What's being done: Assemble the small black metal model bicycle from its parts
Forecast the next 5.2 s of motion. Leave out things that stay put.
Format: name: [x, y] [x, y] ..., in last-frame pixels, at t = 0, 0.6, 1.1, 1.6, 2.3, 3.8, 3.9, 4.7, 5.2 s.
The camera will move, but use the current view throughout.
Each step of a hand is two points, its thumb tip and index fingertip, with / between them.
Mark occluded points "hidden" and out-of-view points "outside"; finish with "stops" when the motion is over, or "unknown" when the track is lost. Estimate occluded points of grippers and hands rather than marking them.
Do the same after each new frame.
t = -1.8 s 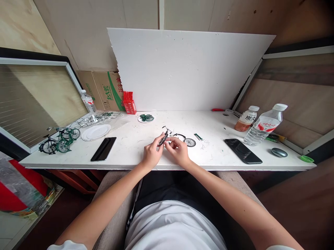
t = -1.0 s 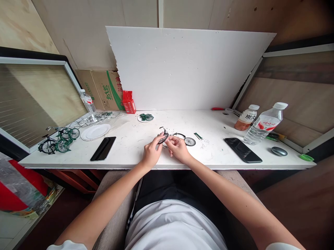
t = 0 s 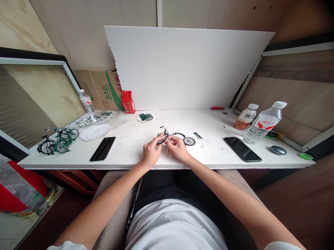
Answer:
black model bicycle frame with front wheel: [162, 137] [158, 132] [151, 134] stops
small thin dark screwdriver: hidden [175, 133] [171, 138] [171, 138] [174, 135] [168, 140] stops
left hand: [161, 143]/[165, 137] [157, 136]/[152, 131] [148, 129]/[145, 132] [158, 135]/[149, 133] [155, 133]/[153, 133] [159, 135]/[158, 135] [162, 138]/[158, 134] [163, 140]/[158, 135] [163, 139]/[161, 138]
right hand: [165, 140]/[164, 142] [178, 129]/[176, 136] [168, 144]/[167, 140] [170, 143]/[167, 144] [173, 136]/[171, 135] [166, 141]/[164, 139] stops

